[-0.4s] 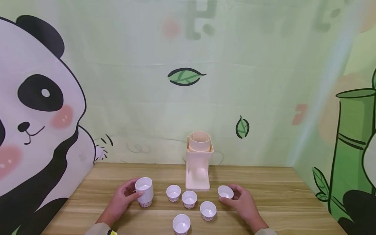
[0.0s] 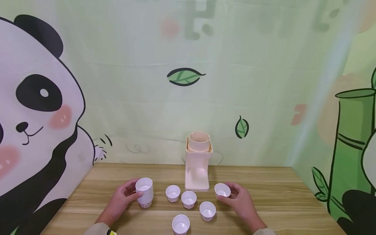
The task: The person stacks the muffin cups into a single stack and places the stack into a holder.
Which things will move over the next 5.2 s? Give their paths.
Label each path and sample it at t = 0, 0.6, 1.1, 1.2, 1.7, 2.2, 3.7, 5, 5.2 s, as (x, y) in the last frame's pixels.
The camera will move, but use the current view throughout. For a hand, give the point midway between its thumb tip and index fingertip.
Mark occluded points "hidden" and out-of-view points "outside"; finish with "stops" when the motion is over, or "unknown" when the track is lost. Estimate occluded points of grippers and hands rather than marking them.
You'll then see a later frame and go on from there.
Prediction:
white patterned muffin cup: (222, 191) (207, 188) (193, 185) (190, 184) (180, 182) (169, 180) (145, 178) (144, 185) (144, 185)
right hand: (215, 184) (203, 180) (190, 177) (188, 177) (178, 176) (168, 174) (146, 173) (146, 178) (147, 178)

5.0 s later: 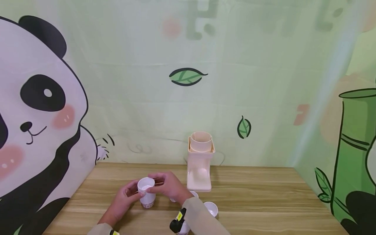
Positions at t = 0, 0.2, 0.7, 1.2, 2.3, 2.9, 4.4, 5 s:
right hand: (148, 178) (149, 178) (151, 178) (161, 178) (193, 183) (203, 190) (203, 202) (203, 202)

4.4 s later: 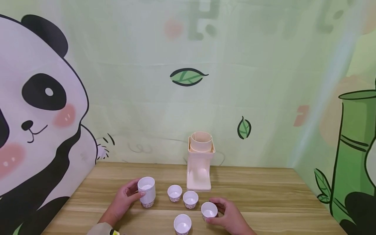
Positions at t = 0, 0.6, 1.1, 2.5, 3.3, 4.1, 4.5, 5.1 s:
white patterned muffin cup: (209, 211) (210, 210) (208, 206) (186, 193) (170, 186) (159, 180) (152, 177) (147, 178)
right hand: (203, 202) (203, 202) (202, 198) (183, 186) (170, 180) (158, 174) (152, 171) (148, 172)

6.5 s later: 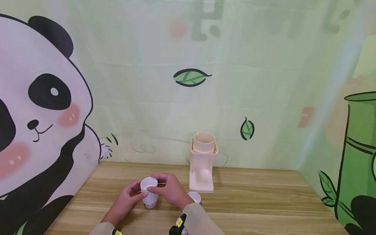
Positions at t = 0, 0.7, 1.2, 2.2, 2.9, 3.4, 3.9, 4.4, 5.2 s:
right hand: (150, 177) (150, 179) (151, 178) (176, 179) (184, 201) (185, 212) (183, 216) (182, 215) (180, 211)

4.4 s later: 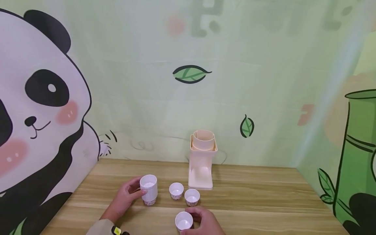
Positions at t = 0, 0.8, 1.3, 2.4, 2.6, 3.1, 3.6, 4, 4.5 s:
white patterned muffin cup: (184, 222) (182, 216) (177, 209) (164, 188) (163, 183) (154, 177) (151, 175) (149, 176) (148, 179)
right hand: (181, 212) (179, 208) (174, 201) (163, 181) (161, 177) (154, 171) (152, 169) (150, 170) (150, 173)

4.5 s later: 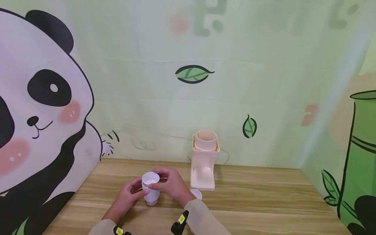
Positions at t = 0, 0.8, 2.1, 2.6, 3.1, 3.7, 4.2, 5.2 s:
white patterned muffin cup: (197, 195) (197, 195) (197, 195) (197, 195) (197, 195) (194, 199) (194, 198) (188, 193)
right hand: (151, 173) (152, 175) (164, 178) (183, 181) (189, 188) (191, 191) (190, 191) (184, 185)

